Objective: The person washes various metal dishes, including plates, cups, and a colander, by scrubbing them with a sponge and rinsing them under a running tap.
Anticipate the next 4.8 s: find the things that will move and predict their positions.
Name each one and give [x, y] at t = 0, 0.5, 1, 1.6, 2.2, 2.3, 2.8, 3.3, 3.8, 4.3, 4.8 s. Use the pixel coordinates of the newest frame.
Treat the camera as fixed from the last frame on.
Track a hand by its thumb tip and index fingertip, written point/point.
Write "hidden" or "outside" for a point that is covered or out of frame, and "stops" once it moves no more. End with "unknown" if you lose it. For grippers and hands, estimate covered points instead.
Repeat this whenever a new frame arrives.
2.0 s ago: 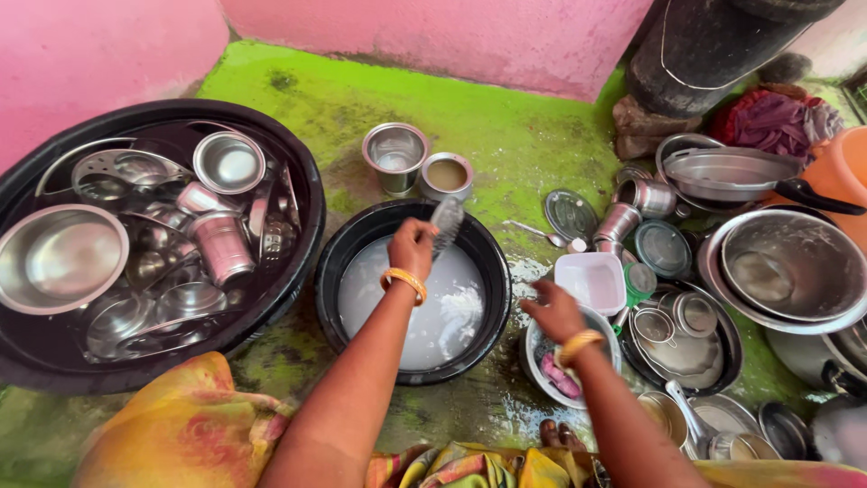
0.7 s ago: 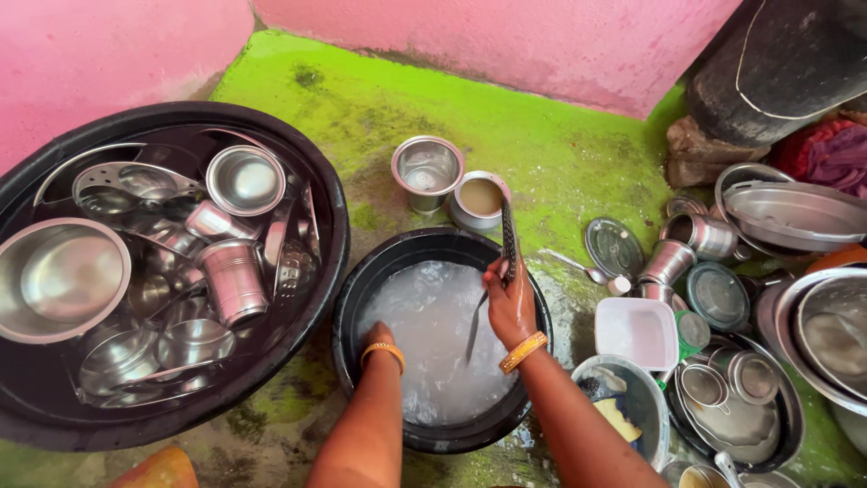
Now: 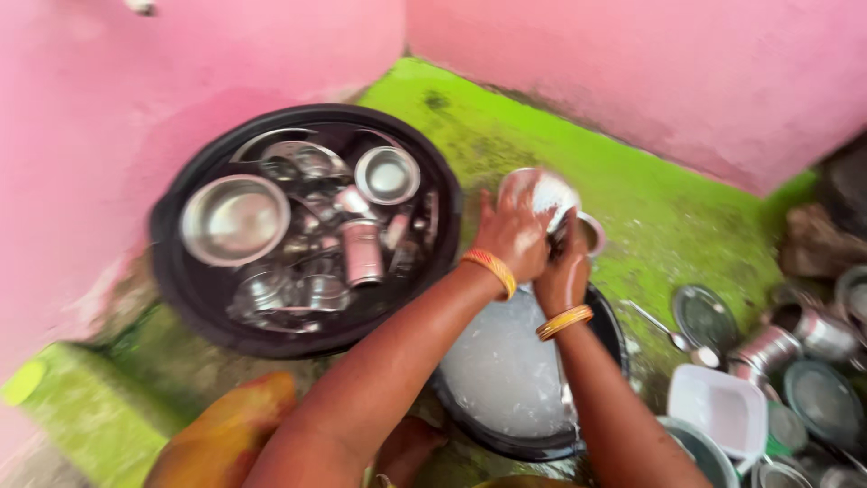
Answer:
slotted steel skimmer: [555, 237] [351, 169] [383, 191] [372, 165] [364, 160] [361, 168] [375, 178] stops
wide rimmed steel bowl: [234, 220] [234, 220] [234, 220] [234, 220] [234, 220] [234, 220] [234, 220] [234, 220] [234, 220] [254, 199] [257, 201]
left hand: [545, 238]/[557, 202] [320, 133]/[281, 94] [288, 253]/[286, 242] [356, 170]/[355, 168] [393, 173]/[398, 172] [424, 205]/[432, 200] [446, 217]/[446, 218] outside outside [245, 207]/[197, 200] [266, 227]/[211, 235]
right hand: [537, 238]/[573, 205] [397, 252]/[398, 210] [405, 205]/[401, 194] [394, 155]/[388, 159] [410, 178]/[399, 177] [423, 180]/[408, 173] [473, 244]/[477, 234] outside [238, 60]/[240, 56] [299, 220]/[300, 220] [302, 220]/[316, 218]

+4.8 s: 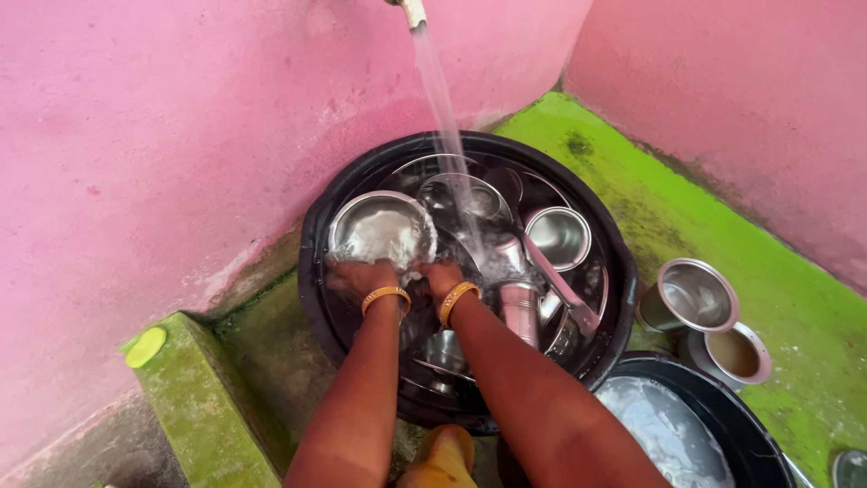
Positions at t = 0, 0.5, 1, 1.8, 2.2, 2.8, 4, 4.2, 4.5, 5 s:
wide rimmed steel bowl: [382, 235] [391, 238] [556, 307] [576, 289] [393, 245] [386, 242] [486, 286] [570, 329] [690, 400] [525, 279]
left hand: [379, 261]/[324, 258] [345, 263]/[343, 253] [487, 294]/[497, 259] [500, 261]/[516, 220] [335, 249]/[318, 227] [348, 256]/[350, 245] [421, 265]/[428, 229] [500, 284]/[521, 243] [629, 352]/[680, 317] [450, 263]/[468, 216]
right hand: [416, 261]/[425, 257] [428, 265]/[441, 257] [601, 335]/[572, 326] [572, 320]/[595, 302] [428, 249]/[450, 210] [419, 235]/[439, 209] [522, 311]/[553, 262] [602, 356]/[613, 324] [658, 393]/[656, 382] [566, 303]/[593, 271]

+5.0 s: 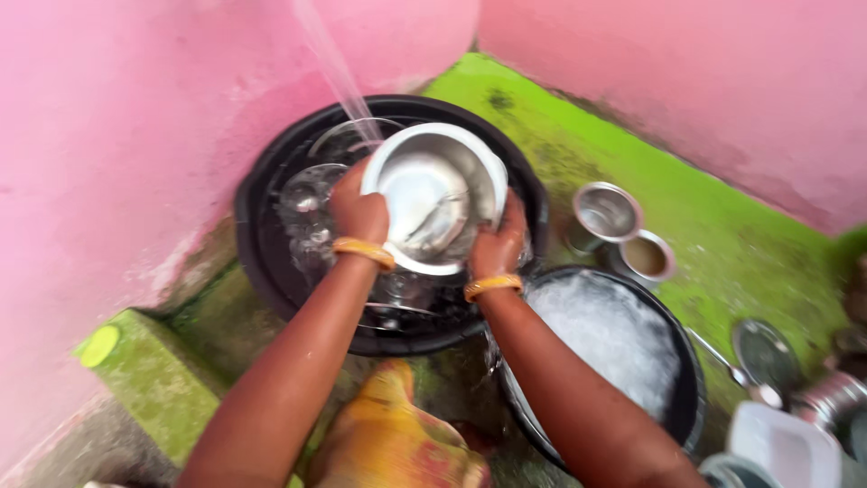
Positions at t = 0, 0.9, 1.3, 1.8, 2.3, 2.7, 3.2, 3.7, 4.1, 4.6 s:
wide rimmed steel bowl: [433, 198] [329, 199] [327, 211] [329, 191] [328, 202] [344, 189] [498, 242] [555, 209] [300, 198] [320, 208]
left hand: [372, 197]/[382, 152] [307, 214]/[318, 212] [312, 200]/[324, 208] [324, 219]/[308, 223] [297, 212]/[282, 203] [295, 183]/[298, 154] [464, 207]/[484, 178] [525, 210]/[572, 191] [299, 187]/[282, 142] [306, 206]/[305, 180]
right hand: [488, 227]/[508, 195] [350, 189]/[365, 148] [354, 186]/[322, 152] [349, 182]/[332, 143] [367, 193]/[361, 162] [410, 193]/[404, 171] [555, 264]/[542, 245] [575, 284]/[568, 281] [571, 284]/[570, 284] [575, 296]/[574, 296]

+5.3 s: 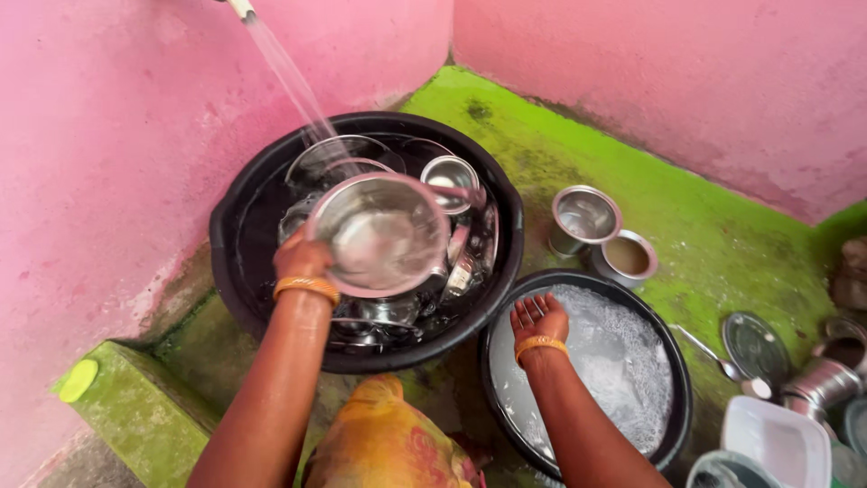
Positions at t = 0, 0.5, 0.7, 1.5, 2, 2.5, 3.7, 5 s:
wide rimmed steel bowl: [377, 235] [534, 261] [545, 210] [292, 210] [306, 233] stops
tall ribbed steel tumbler: [429, 248] [429, 248] [429, 248] [429, 248] [429, 248] [429, 248] [395, 263] hidden
left hand: [323, 242]/[318, 218] [504, 240]/[538, 210] [512, 231]/[552, 211] [287, 229]/[283, 190] [279, 249]/[255, 245] [371, 235]/[368, 247] [399, 281]/[386, 239] [424, 261]/[419, 235]
right hand: [551, 296]/[537, 296] [573, 297]/[568, 304] [509, 351]/[533, 312] [625, 371]/[628, 340] [597, 376]/[610, 341] [602, 357]/[617, 344] [411, 229]/[403, 183] [437, 233]/[452, 227]

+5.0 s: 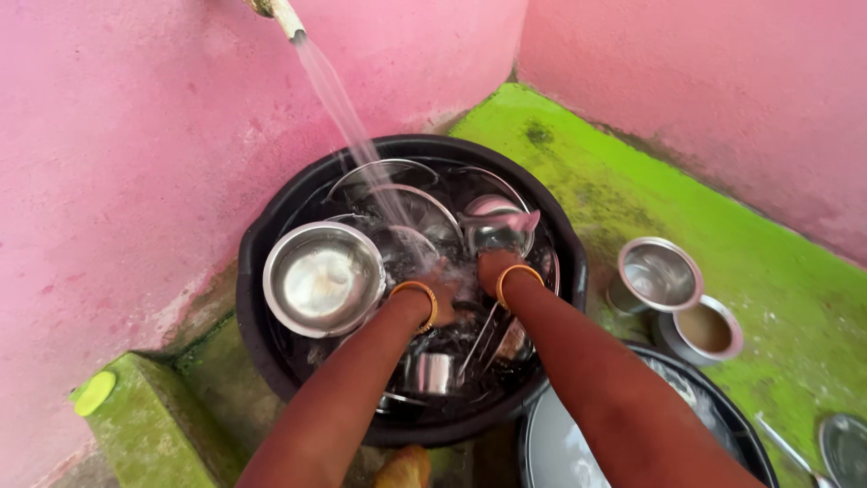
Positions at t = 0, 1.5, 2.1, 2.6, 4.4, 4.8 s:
slotted steel skimmer: [490, 221] [475, 202] [458, 198] [438, 200] stops
small rimmed steel bowl: [493, 224] [481, 250] stops
left hand: [458, 318]/[455, 284] [338, 177]/[316, 184] [365, 220]/[350, 216] [463, 350]/[458, 292] outside outside
right hand: [474, 281]/[491, 275] [502, 203]/[502, 193] [465, 197]/[500, 173] [509, 276]/[511, 268] outside outside

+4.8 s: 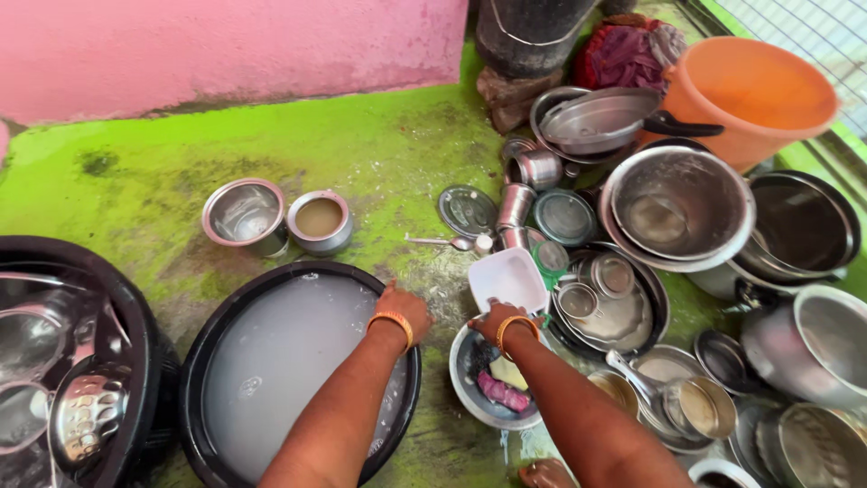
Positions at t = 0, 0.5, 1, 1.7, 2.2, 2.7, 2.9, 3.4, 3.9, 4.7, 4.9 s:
white square plastic container: [508, 281] [485, 273] [383, 241] stops
green plastic tea strainer: [550, 259] [550, 259] [550, 259] [467, 279] [420, 293] stops
dark pan stacked with steel plates: [608, 301] [608, 301] [608, 301] [608, 301] [601, 296] [567, 286] [517, 261] [506, 270] [506, 270] [469, 245] [453, 236]
round tub with sponges: [501, 375] [501, 375] [501, 375] [501, 375] [501, 375] [501, 390] [515, 421] [536, 422] [544, 386] stops
steel plate with small saucepan: [677, 397] [677, 397] [677, 397] [677, 397] [677, 397] [677, 397] [677, 397] [677, 397] [677, 403] [548, 261] [508, 231]
fluted steel pot on plate: [813, 451] [813, 451] [813, 451] [813, 451] [813, 451] [813, 451] [813, 451] [813, 451] [839, 467] [662, 309] [612, 264]
small bowl with tea residue: [611, 394] [611, 394] [611, 394] [611, 394] [611, 394] [611, 394] [611, 394] [611, 394] [611, 394] [528, 308] [519, 295]
left hand: [436, 320]/[416, 317] [429, 319]/[408, 325] [435, 312]/[415, 321] [440, 311]/[419, 322] [447, 312]/[440, 315] [498, 339]/[493, 321] [500, 381]/[488, 376] [605, 373]/[589, 359] [658, 429]/[676, 428] [525, 277]/[520, 268] [507, 264]/[501, 248]
right hand: [464, 322]/[484, 301] [459, 292]/[460, 292] [438, 261]/[444, 248] [478, 286]/[487, 257] [550, 321]/[561, 308] [521, 305]/[520, 298] [486, 309]/[477, 290] [572, 332]/[566, 318] [713, 410]/[749, 432] [572, 293]/[573, 286] [527, 266]/[532, 258]

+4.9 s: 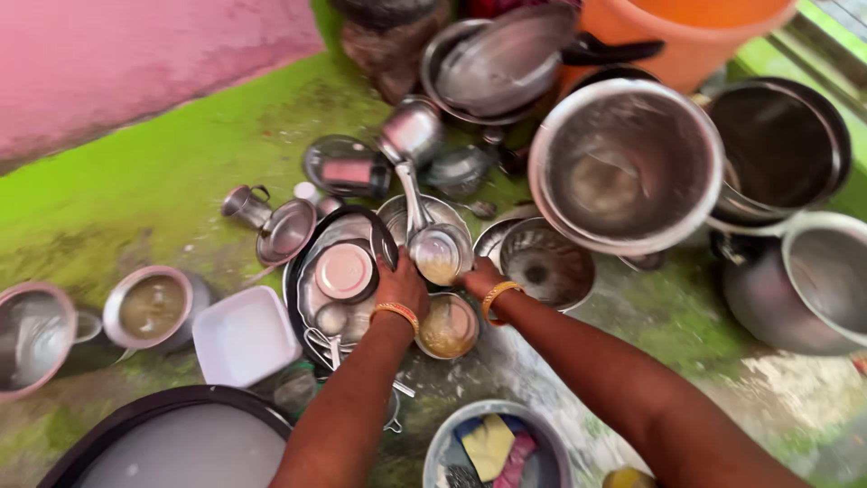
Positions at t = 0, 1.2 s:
dark pan stacked with steel plates: [343, 285] [327, 294]
steel plate with small saucepan: [424, 240] [385, 308]
fluted steel pot on plate: [542, 264] [488, 306]
large nested steel pots: [627, 165] [648, 220]
left hand: [423, 293]/[414, 272] [433, 340]/[450, 310]
right hand: [452, 282]/[459, 265] [582, 263]/[605, 259]

